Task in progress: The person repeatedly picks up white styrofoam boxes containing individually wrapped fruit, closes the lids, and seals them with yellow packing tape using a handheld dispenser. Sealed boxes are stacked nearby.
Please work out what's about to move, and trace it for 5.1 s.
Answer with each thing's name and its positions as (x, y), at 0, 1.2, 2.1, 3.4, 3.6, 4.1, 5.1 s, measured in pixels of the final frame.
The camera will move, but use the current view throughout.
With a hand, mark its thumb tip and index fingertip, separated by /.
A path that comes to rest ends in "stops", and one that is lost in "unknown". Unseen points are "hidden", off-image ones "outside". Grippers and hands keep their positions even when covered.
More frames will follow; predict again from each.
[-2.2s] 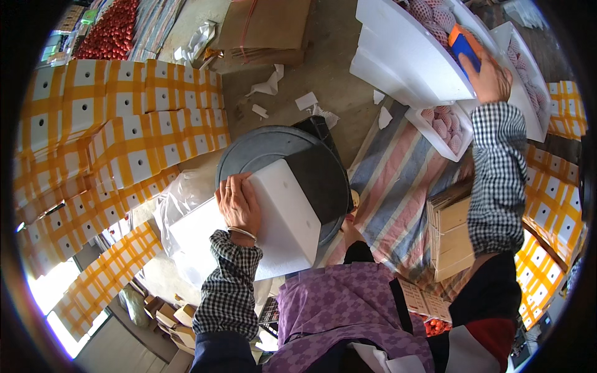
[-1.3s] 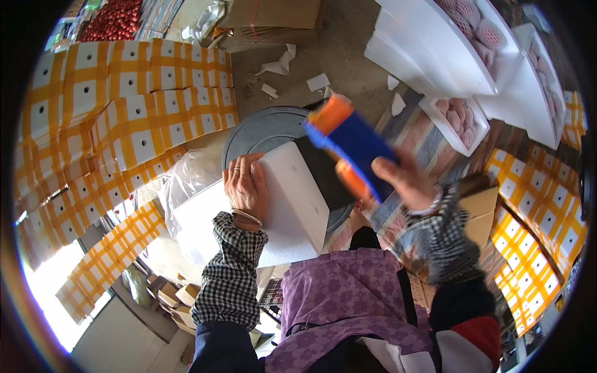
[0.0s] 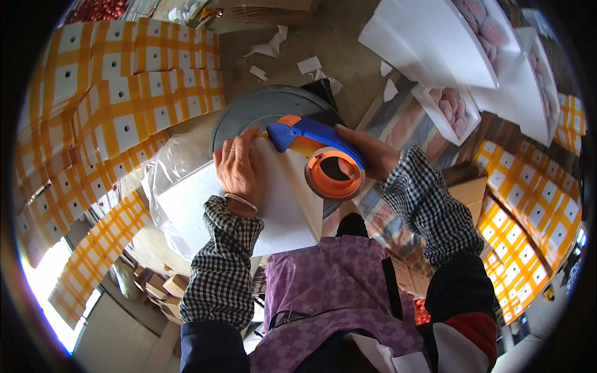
white styrofoam box: (250, 200) (264, 211) (307, 219) (279, 193) (259, 188) (252, 179) (248, 189)
blue and orange tape dispenser: (322, 154) (307, 257) (338, 140) (378, 242) (367, 222) (369, 190) (377, 186)
left hand: (249, 144)/(253, 128) (266, 158)/(271, 148) (335, 268)/(331, 233) (183, 176)/(197, 186) (173, 189)/(188, 194) (165, 131)/(178, 121) (231, 150)/(221, 129)
right hand: (338, 126)/(328, 149) (328, 264)/(309, 267) (362, 126)/(348, 118) (399, 242)/(381, 250) (393, 215)/(372, 221) (394, 184)/(375, 197) (398, 181)/(377, 196)

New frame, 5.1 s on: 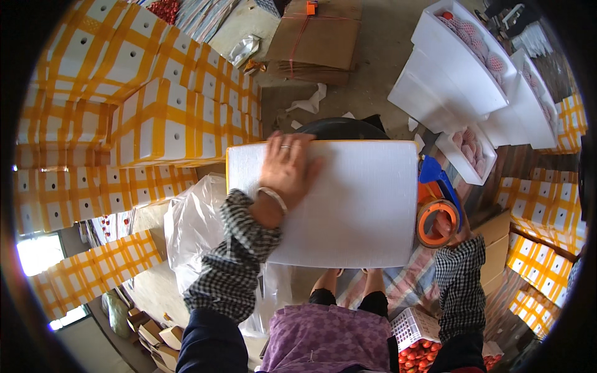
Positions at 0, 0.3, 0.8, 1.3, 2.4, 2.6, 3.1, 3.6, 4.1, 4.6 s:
white styrofoam box: (325, 202) (328, 201) (332, 199) (351, 198) (345, 216) (360, 217) (388, 217) (395, 214) (414, 221) (419, 220)
blue and orange tape dispenser: (438, 202) (442, 200) (437, 200) (432, 192) (412, 203) (428, 199) (401, 315) (413, 302) (394, 323) (426, 265)
left hand: (312, 160)/(305, 136) (270, 161)/(251, 133) (311, 193)/(301, 148) (390, 255)/(411, 229) (347, 310)/(365, 274) (372, 306)/(379, 261) (390, 296)/(408, 252) (403, 272)/(403, 263) (421, 253)/(421, 243) (430, 250)/(429, 246)
right hand: (455, 196)/(441, 209) (459, 199)/(444, 203) (454, 192)/(443, 205) (454, 183)/(439, 192) (432, 193)/(415, 209) (447, 195)/(429, 214) (419, 311)/(400, 313) (427, 299)/(407, 303) (402, 321)/(400, 313) (441, 268)/(428, 266)

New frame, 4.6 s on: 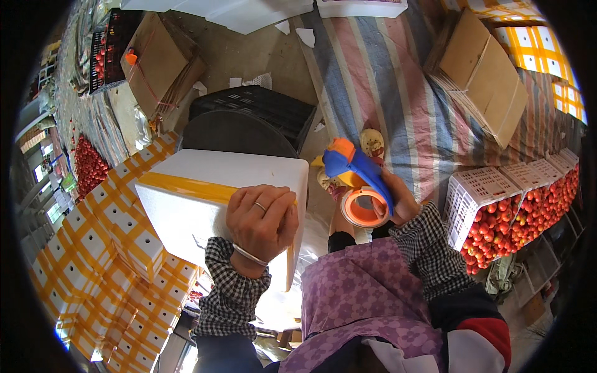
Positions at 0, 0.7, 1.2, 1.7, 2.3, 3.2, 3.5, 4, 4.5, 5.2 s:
white styrofoam box: (224, 205) (222, 214) (232, 214) (229, 198) (206, 186) (220, 211) (215, 205) (223, 205) (227, 199) (214, 207)
blue and orange tape dispenser: (359, 182) (334, 192) (330, 175) (295, 128) (361, 147) (272, 144) (241, 128) (371, 220) (354, 208) (379, 164)
left hand: (291, 203)/(288, 198) (303, 165)/(302, 146) (164, 180)/(169, 173) (211, 233)/(180, 211) (186, 144)/(170, 124) (236, 276)/(205, 260) (299, 285)/(301, 261) (304, 273)/(295, 250) (301, 241)/(284, 227) (242, 181)/(218, 159)
right hand: (385, 170)/(366, 178) (352, 174)/(338, 184) (355, 161)/(346, 174) (308, 107)/(299, 120) (374, 128)/(362, 139) (280, 123)/(278, 144) (240, 108)/(246, 120) (380, 209)/(373, 217) (357, 197)/(366, 196) (388, 159)/(388, 164)

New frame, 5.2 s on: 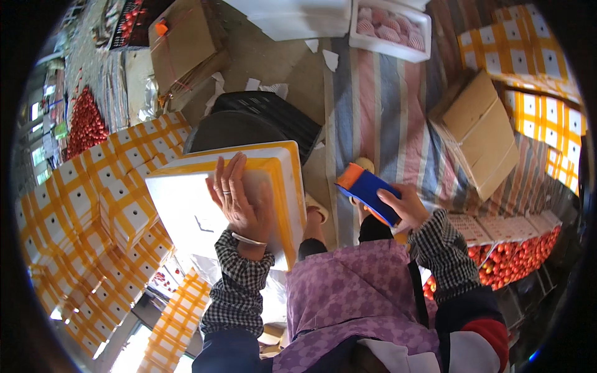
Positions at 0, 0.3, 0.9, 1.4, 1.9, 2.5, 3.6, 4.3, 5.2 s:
white styrofoam box: (233, 200) (211, 213) (174, 224) (175, 217) (218, 200) (252, 194) (195, 197) (208, 206) (214, 202)
blue and orange tape dispenser: (370, 194) (362, 212) (155, 225) (203, 234) (378, 243) (352, 207) (363, 136) (317, 256) (305, 242)
left hand: (262, 184)/(246, 161) (182, 226)/(167, 213) (175, 232)/(164, 212) (178, 229)/(169, 208) (173, 226)/(175, 205) (171, 241)/(174, 223) (189, 141)/(186, 127) (233, 270)/(232, 248) (251, 238)/(248, 220)
right hand: (379, 192)/(377, 195) (386, 213)/(373, 211) (148, 232)/(163, 225) (199, 253)/(208, 237) (387, 261)/(393, 231) (363, 216)/(360, 196) (369, 115)/(370, 133) (332, 249)/(319, 256) (314, 228)/(309, 239)

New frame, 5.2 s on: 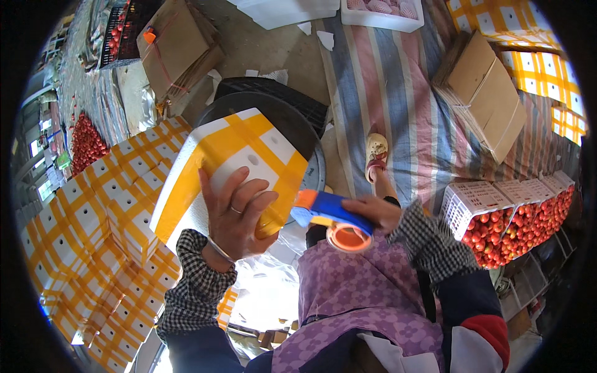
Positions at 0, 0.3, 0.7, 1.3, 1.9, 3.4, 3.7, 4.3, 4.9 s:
white styrofoam box: (229, 182) (212, 189) (194, 226) (193, 242) (213, 224) (176, 280) (180, 272) (182, 213) (148, 242)
blue and orange tape dispenser: (334, 219) (304, 215) (338, 233) (190, 256) (227, 281) (258, 189) (202, 154) (327, 253) (215, 183)
left hand: (275, 220)/(271, 196) (268, 192)/(254, 165) (212, 212)/(175, 195) (202, 264)/(185, 245) (202, 244)/(212, 230) (245, 312)/(208, 277) (252, 282)/(215, 239) (139, 158)/(114, 158) (220, 288)/(202, 266)
right hand: (342, 201)/(338, 217) (299, 217)/(320, 209) (339, 244)/(358, 229) (177, 261)/(198, 243) (225, 297)/(243, 281) (241, 144)/(235, 160) (155, 91)/(172, 107) (353, 236)/(329, 243) (217, 143)/(221, 171)

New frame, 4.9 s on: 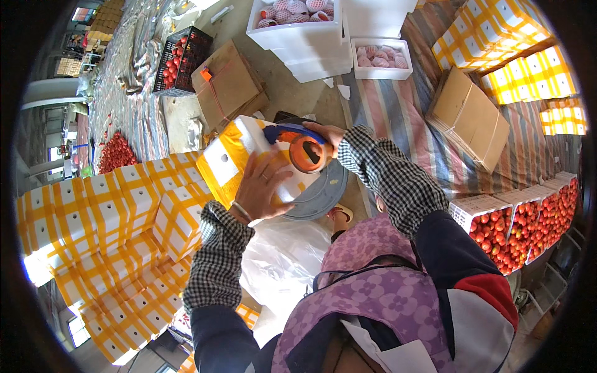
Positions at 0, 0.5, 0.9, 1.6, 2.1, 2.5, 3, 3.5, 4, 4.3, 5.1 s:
white styrofoam box: (257, 166) (260, 175) (262, 181) (267, 168) (271, 175) (279, 177) (290, 174) (289, 161) (285, 160) (274, 164) (263, 168)
blue and orange tape dispenser: (298, 145) (341, 209) (319, 206) (334, 177) (305, 150) (346, 164) (352, 205) (332, 152) (365, 181) (344, 209) (337, 200)
left hand: (289, 208)/(290, 176) (295, 192)/(284, 172) (286, 181)/(275, 162) (283, 178)/(273, 159) (295, 217)/(293, 186) (283, 184)/(274, 161) (248, 149)/(244, 145) (314, 205)/(321, 179) (270, 130)/(258, 119) (250, 128)/(236, 120) (230, 128)/(224, 125)
right hand: (304, 124)/(302, 139) (346, 190)/(339, 204) (311, 198)/(320, 200) (336, 162)/(333, 171) (305, 131)/(304, 142) (345, 147)/(342, 155) (363, 196)/(355, 205) (340, 134)/(339, 147) (374, 170)/(368, 181) (350, 200)/(348, 209) (333, 198)/(346, 194)

